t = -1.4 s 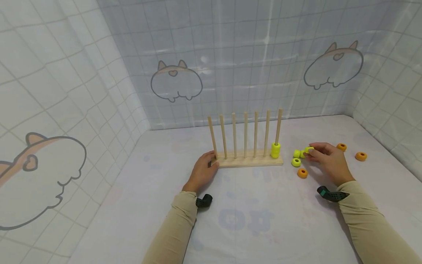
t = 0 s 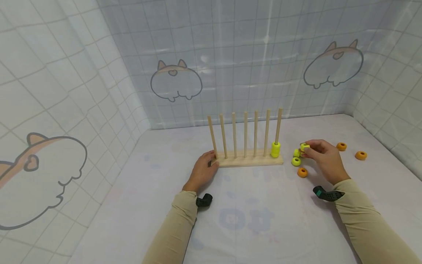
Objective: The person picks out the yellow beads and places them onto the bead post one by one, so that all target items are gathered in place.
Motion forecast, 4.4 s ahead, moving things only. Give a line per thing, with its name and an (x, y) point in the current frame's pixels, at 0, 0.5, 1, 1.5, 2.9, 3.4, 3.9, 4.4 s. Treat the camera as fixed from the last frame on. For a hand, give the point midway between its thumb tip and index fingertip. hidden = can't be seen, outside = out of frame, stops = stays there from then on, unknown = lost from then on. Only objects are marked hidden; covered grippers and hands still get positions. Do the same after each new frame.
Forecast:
yellow bead: (305, 147) (303, 147) (302, 146) (301, 144) (291, 132) (291, 126) (290, 121) (288, 119)
right hand: (301, 146) (298, 145) (298, 144) (295, 143) (286, 130) (286, 124) (285, 120) (284, 117)

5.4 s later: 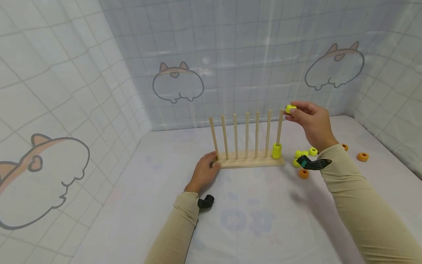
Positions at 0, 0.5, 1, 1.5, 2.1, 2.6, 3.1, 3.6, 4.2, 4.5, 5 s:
yellow bead: (291, 109) (289, 106) (289, 105) (287, 104) (284, 105) (283, 106) (282, 106) (282, 108) (281, 111) (278, 142) (278, 142)
right hand: (285, 106) (284, 104) (283, 102) (281, 102) (279, 103) (277, 104) (276, 105) (276, 106) (277, 107) (278, 106) (282, 111)

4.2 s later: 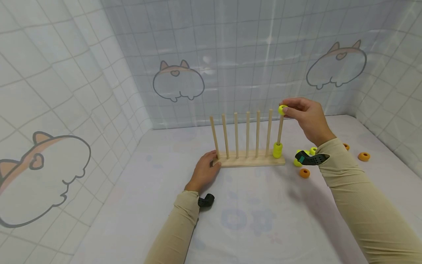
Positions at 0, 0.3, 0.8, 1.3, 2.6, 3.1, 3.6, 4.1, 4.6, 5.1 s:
yellow bead: (282, 110) (279, 141) stops
right hand: (278, 106) (279, 105) (284, 110) (289, 127) (295, 148) (297, 154) (297, 157) (293, 160) stops

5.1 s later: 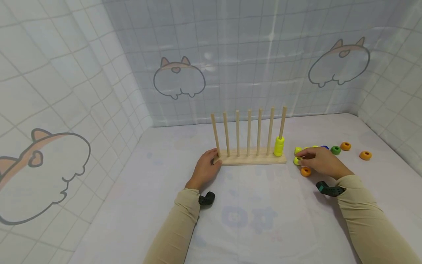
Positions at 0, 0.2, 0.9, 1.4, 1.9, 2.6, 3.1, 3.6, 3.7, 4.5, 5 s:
yellow bead: (297, 161) (297, 159) (297, 154) (296, 152) (298, 149) (298, 147) (295, 144) (294, 143) (294, 142) (292, 135) (291, 131)
right hand: (292, 161) (292, 159) (292, 152) (292, 150) (293, 148) (295, 144) (292, 141) (290, 140) (289, 139) (286, 132) (285, 130)

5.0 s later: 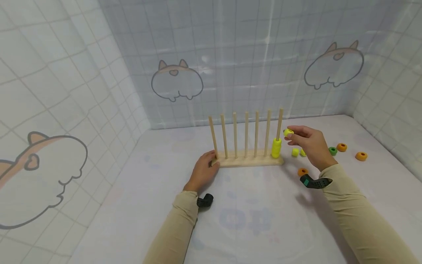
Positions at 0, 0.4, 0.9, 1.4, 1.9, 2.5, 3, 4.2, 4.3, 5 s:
yellow bead: (288, 133) (288, 132) (288, 127) (290, 124) (289, 120) (288, 117) (289, 112) (286, 104) (286, 105) (283, 106)
right hand: (282, 131) (281, 129) (281, 125) (283, 122) (283, 118) (281, 115) (283, 110) (280, 103) stops

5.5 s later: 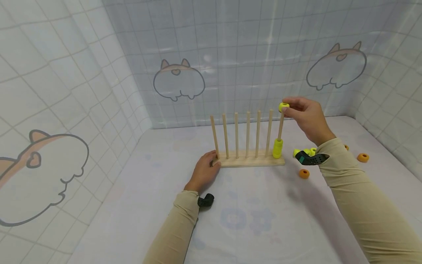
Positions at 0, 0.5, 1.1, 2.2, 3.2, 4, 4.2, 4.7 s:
yellow bead: (284, 107) (284, 107) (285, 107) (279, 137) stops
right hand: (278, 105) (278, 105) (278, 105) (282, 105) (300, 129) (314, 135) (313, 138) (310, 143)

